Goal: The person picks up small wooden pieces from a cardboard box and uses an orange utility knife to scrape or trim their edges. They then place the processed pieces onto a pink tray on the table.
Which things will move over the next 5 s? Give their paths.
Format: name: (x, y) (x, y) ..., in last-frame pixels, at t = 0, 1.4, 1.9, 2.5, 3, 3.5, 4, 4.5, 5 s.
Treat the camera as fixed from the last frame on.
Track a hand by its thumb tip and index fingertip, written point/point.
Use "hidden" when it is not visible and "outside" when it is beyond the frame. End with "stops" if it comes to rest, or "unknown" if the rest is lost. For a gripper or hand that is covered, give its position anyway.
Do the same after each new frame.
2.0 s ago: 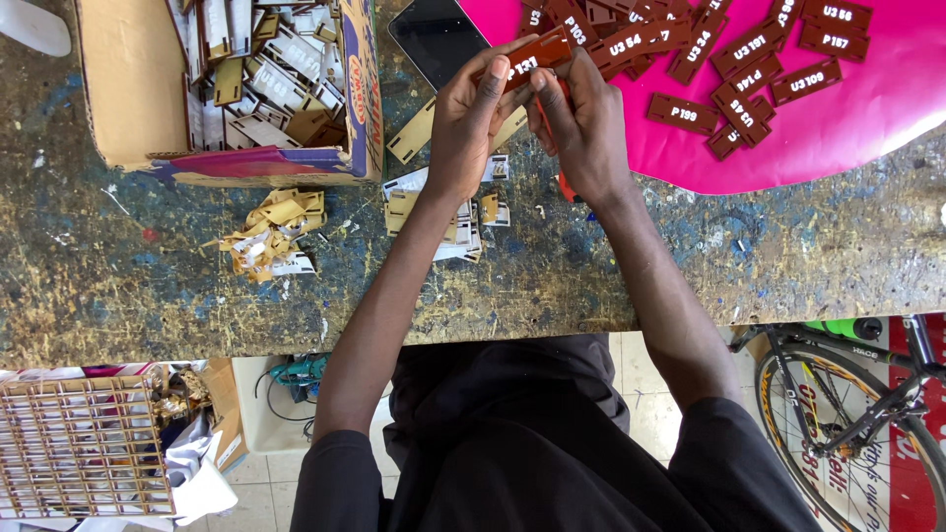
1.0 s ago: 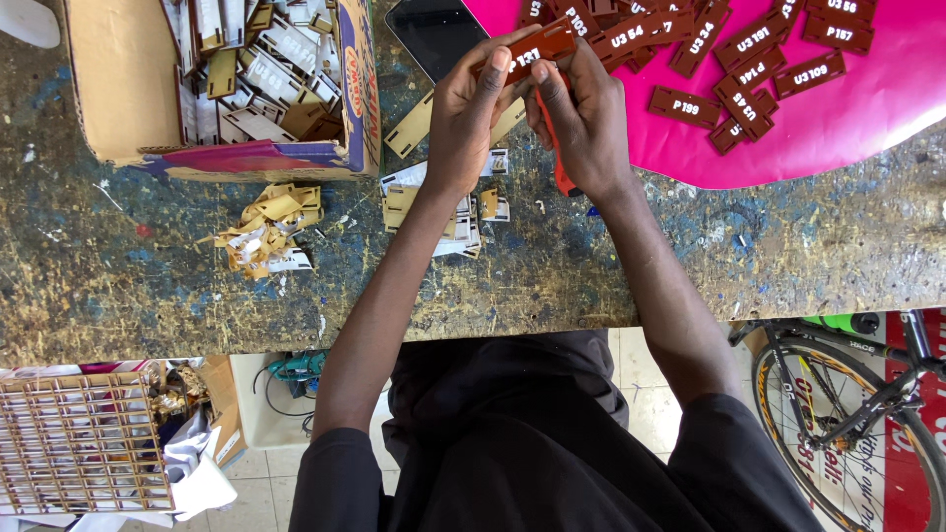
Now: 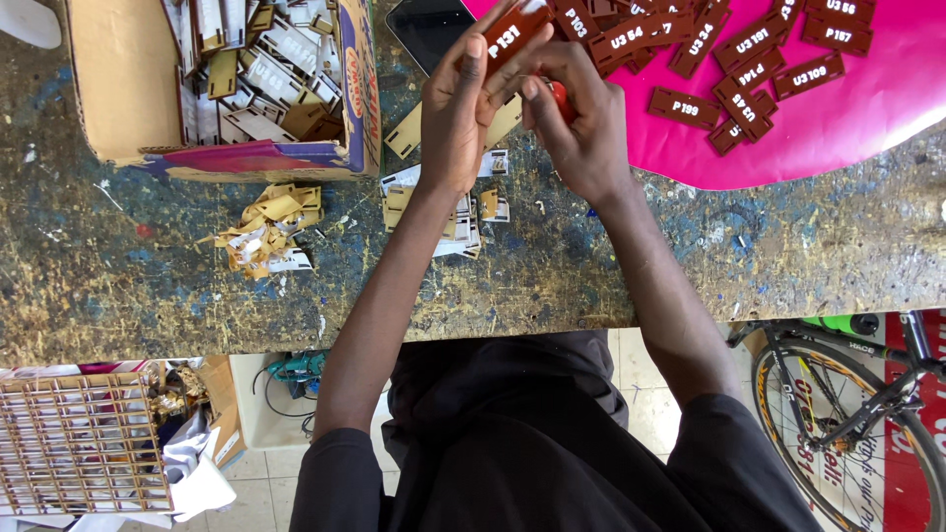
orange utility knife: (559, 106) (539, 158) (542, 157) (543, 156) (542, 152) (551, 150) (566, 139) stops
brown tag marked P 131: (511, 33) (541, 46) (544, 49) (545, 46) (547, 44) (519, 49) stops
left hand: (477, 52)/(506, 2) (499, 74)/(533, 25) (505, 66)/(542, 27) (509, 72)/(538, 27) (507, 73)/(540, 25) (486, 52)/(508, 39) (527, 77)/(512, 9) (511, 66)/(506, 27) (517, 71)/(510, 21)
right hand: (525, 82)/(523, 69) (527, 78)/(522, 104) (529, 79)/(528, 107) (531, 77)/(526, 105) (537, 71)/(524, 99) (547, 60)/(556, 56) (563, 49)/(567, 68) (549, 58)/(557, 69) (551, 54)/(551, 57)

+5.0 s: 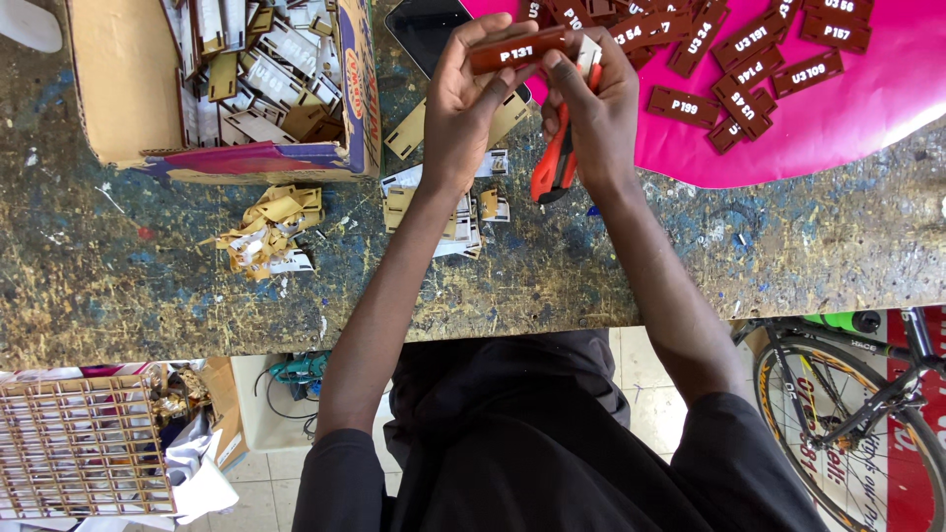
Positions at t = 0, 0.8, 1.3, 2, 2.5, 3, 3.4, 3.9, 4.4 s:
orange utility knife: (562, 140) (561, 138) (555, 148) (543, 151) (560, 176) (558, 181) (563, 181) (556, 152) (577, 179)
brown tag marked P 131: (517, 50) (501, 61) (490, 60) (464, 29) (487, 31) (486, 34) (487, 34) (482, 17) (493, 47)
left hand: (515, 71)/(507, 21) (495, 62)/(491, 64) (490, 57)/(490, 5) (493, 59)/(504, 26) (509, 70)/(521, 38) (511, 70)/(525, 40) (515, 70)/(527, 43) (518, 64)/(527, 35) (502, 55)/(483, 31)
right hand: (548, 53)/(549, 57) (558, 49)/(546, 62) (529, 69)/(540, 65) (529, 73)/(521, 100) (530, 68)/(530, 107) (528, 67)/(529, 104) (527, 71)/(528, 107) (529, 65)/(530, 93) (542, 64)/(545, 122)

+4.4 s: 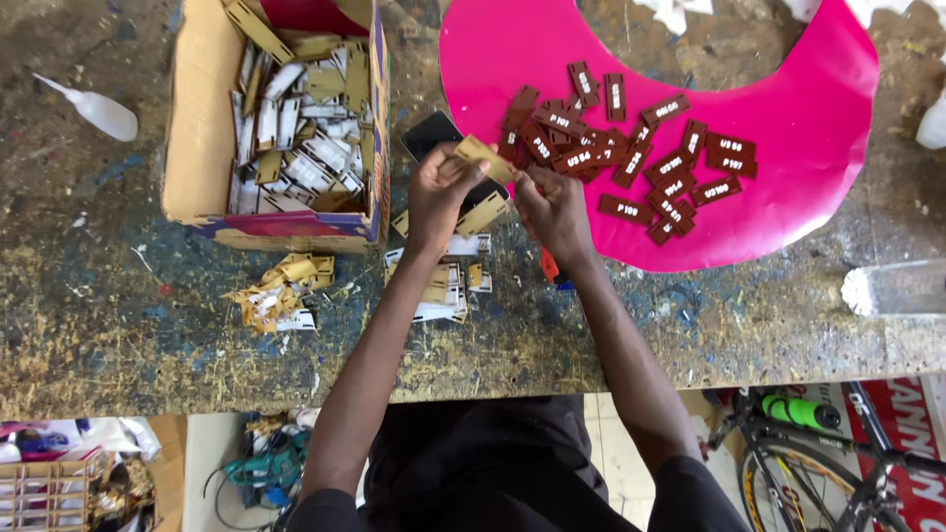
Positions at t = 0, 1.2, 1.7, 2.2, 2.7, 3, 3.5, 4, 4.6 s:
orange utility knife: (548, 257) (532, 257) (526, 253) (527, 256) (560, 258) (534, 276) (521, 257) (544, 222) (522, 243)
brown tag marked P 131: (485, 160) (468, 164) (501, 157) (504, 160) (446, 155) (447, 179) (469, 178) (558, 116) (587, 118)
brown tag marked P 186: (483, 214) (483, 214) (483, 214) (483, 214) (483, 214) (483, 214) (483, 214) (483, 214) (472, 175)
tan backing paper: hidden (475, 160) (504, 162) (512, 174) (561, 182) (436, 342) stops
left hand: (491, 165)/(477, 149) (477, 167)/(472, 154) (496, 167)/(502, 142) (500, 171)/(504, 137) (432, 141)/(440, 109) (445, 148)/(441, 129) (452, 148)/(463, 143) (480, 173)/(474, 143) (467, 159)/(483, 153)
right hand: (520, 173)/(523, 213) (505, 196)/(505, 196) (504, 184)/(505, 185) (513, 186)/(518, 186) (562, 195)/(558, 210) (480, 239)/(494, 247) (486, 205)/(489, 198) (554, 155)/(552, 152) (517, 162)/(510, 174)

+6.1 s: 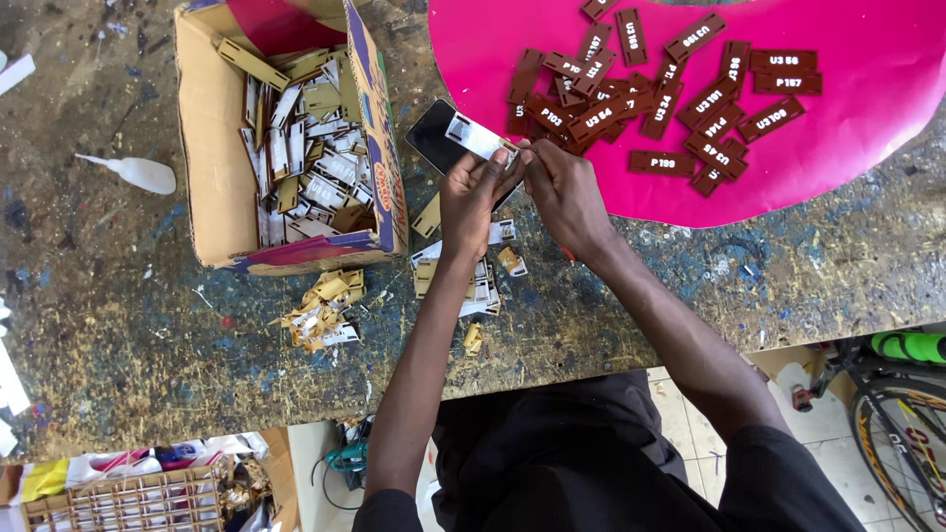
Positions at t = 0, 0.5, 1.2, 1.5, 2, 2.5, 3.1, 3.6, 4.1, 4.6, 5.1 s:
orange utility knife: (566, 251) (566, 250) (571, 242) (572, 239) (538, 173) (537, 180) (547, 173) (545, 171) (549, 166) (539, 175) (551, 169)
left hand: (505, 152)/(508, 141) (503, 152)/(505, 140) (503, 151)/(506, 144) (507, 154)/(506, 142) (502, 153)/(492, 128) (474, 145)/(466, 118) (486, 147)/(486, 121) (492, 149)/(488, 121) (497, 149)/(490, 123) (493, 151)/(482, 147) (481, 148)/(469, 146)
right hand: (533, 150)/(525, 180) (532, 152)/(525, 180) (521, 151)/(524, 186) (518, 157)/(525, 190) (511, 172)/(526, 184) (519, 180)/(519, 179) (528, 157)/(525, 176) (524, 163)/(526, 180) (523, 158)/(535, 170) (516, 170)/(531, 178) (512, 176)/(527, 161)

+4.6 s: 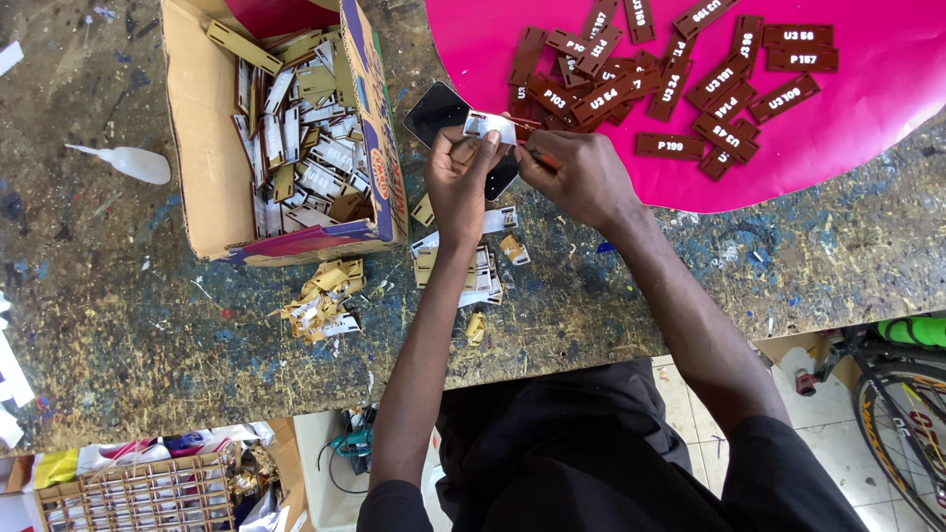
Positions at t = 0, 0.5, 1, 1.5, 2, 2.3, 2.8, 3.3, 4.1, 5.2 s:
orange utility knife: (542, 160) (555, 153) (552, 162) (563, 176) (571, 202) (584, 198) (561, 203) (555, 203) (562, 191) (544, 194)
brown tag marked P 186: (500, 129) (489, 125) (506, 136) (507, 142) (514, 155) (469, 138) (461, 135) (469, 141) (475, 130) (516, 119)
white masking film: (491, 129) (479, 126) (503, 134) (508, 143) (537, 146) (576, 125) (498, 198) (491, 210) (509, 274) (509, 274)
left hand: (495, 135)/(483, 131) (482, 132)/(469, 130) (510, 141)/(500, 97) (504, 146)/(515, 104) (512, 144)/(529, 108) (454, 124)/(468, 91) (436, 123)/(455, 90) (439, 124)/(464, 97) (464, 133)/(464, 115) (493, 135)/(505, 98)
right hand: (518, 154)/(534, 163) (515, 161)/(530, 145) (515, 163)/(523, 161) (521, 159)/(524, 169) (546, 139)/(554, 165) (595, 123)/(598, 152) (516, 201)/(521, 207) (509, 222)/(517, 221) (553, 127)/(550, 140) (527, 131)/(535, 143)

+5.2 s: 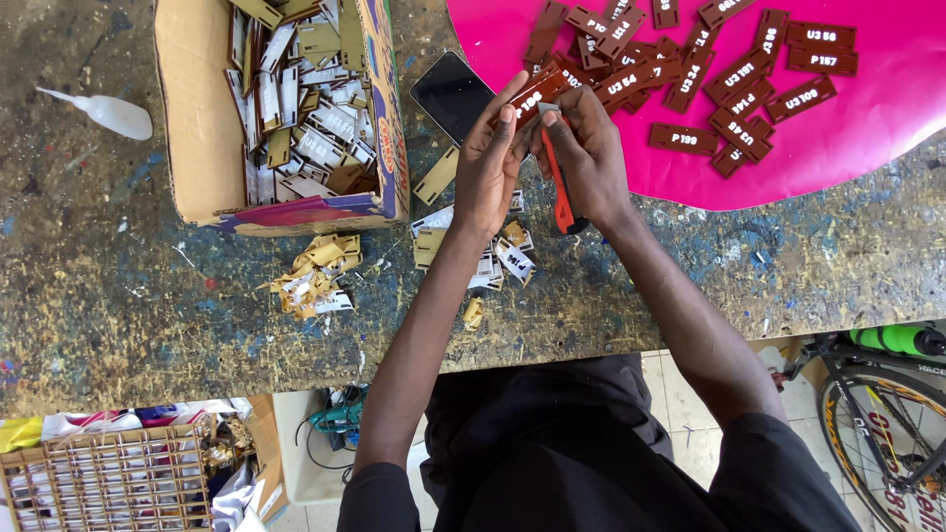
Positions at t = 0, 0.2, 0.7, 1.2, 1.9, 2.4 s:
left hand: (509, 114)/(523, 75) (512, 115)/(525, 76) (519, 118)/(529, 81) (518, 118)/(531, 85) (518, 118)/(529, 82) (529, 124)/(537, 88)

